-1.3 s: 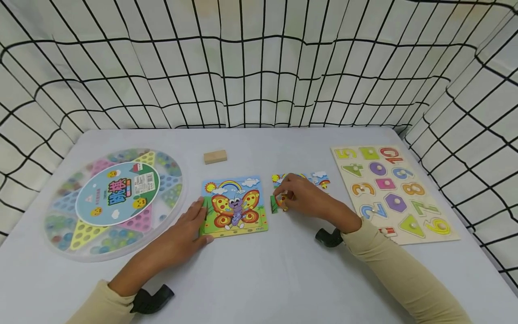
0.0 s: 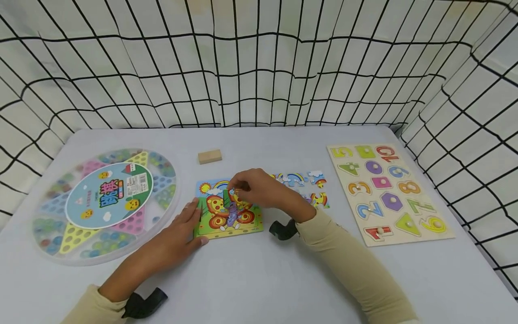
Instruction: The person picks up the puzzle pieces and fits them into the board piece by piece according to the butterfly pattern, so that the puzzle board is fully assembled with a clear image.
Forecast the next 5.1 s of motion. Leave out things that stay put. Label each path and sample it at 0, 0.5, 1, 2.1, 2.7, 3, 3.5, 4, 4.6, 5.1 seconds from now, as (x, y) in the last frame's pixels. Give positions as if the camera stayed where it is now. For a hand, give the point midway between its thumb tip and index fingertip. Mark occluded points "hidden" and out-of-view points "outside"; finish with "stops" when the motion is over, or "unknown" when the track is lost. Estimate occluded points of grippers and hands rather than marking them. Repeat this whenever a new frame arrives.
green and orange wing puzzle piece: (232, 199) (215, 202) (212, 204) stops
right hand: (223, 191) (208, 194) (204, 198) (200, 202) (201, 203) (202, 200) (220, 191) (240, 188) (260, 185) (275, 186)

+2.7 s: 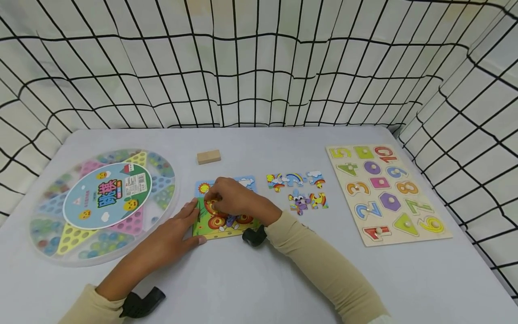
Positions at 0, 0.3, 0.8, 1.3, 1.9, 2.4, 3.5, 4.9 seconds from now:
right hand: (200, 203) (201, 201) (219, 191) (239, 188) (259, 186) (274, 186) (286, 197) (280, 201)

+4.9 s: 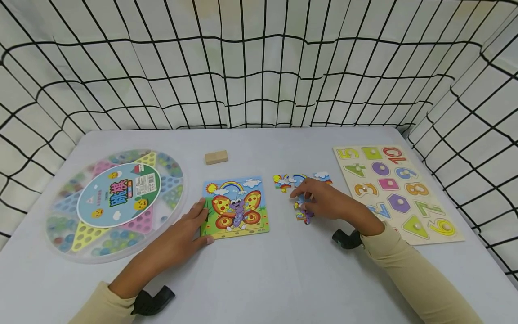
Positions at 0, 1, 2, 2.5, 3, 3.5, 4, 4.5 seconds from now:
purple butterfly face puzzle piece: (303, 209) (299, 207) (279, 201) (266, 199) (252, 198) (242, 200) (236, 204) (236, 205)
right hand: (287, 201) (285, 198) (266, 191) (253, 188) (241, 187) (228, 190) (221, 194) (222, 194)

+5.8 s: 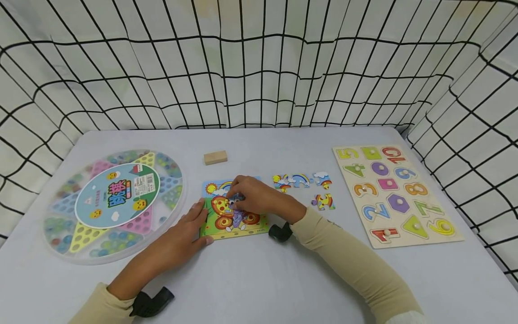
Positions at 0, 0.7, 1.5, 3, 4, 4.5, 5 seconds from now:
right hand: (219, 203) (220, 202) (239, 191) (291, 187) (311, 192) (310, 197) (310, 199)

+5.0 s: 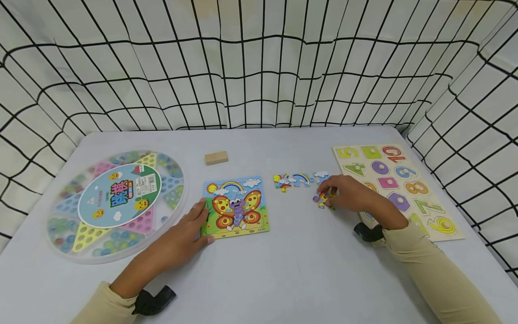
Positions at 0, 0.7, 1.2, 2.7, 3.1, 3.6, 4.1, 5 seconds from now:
yellow spotted wing puzzle piece: (325, 199) (321, 197) (309, 196) (265, 196) (253, 199) stops
right hand: (311, 198) (308, 194) (296, 190) (252, 192) (241, 196) (236, 198) stops

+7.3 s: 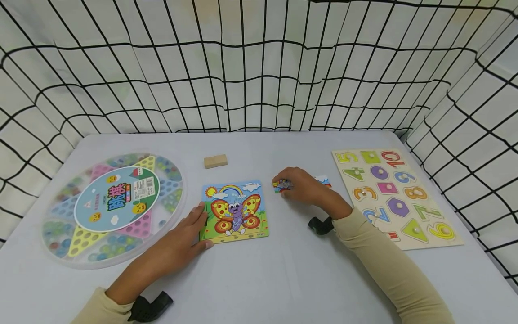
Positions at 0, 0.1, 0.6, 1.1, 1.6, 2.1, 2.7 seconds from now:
sun and sky puzzle piece: (282, 185) (281, 187) (282, 188) (281, 188) (275, 185) (268, 184) (246, 186)
right hand: (267, 187) (267, 187) (267, 186) (267, 184) (262, 178) (253, 176) (234, 178)

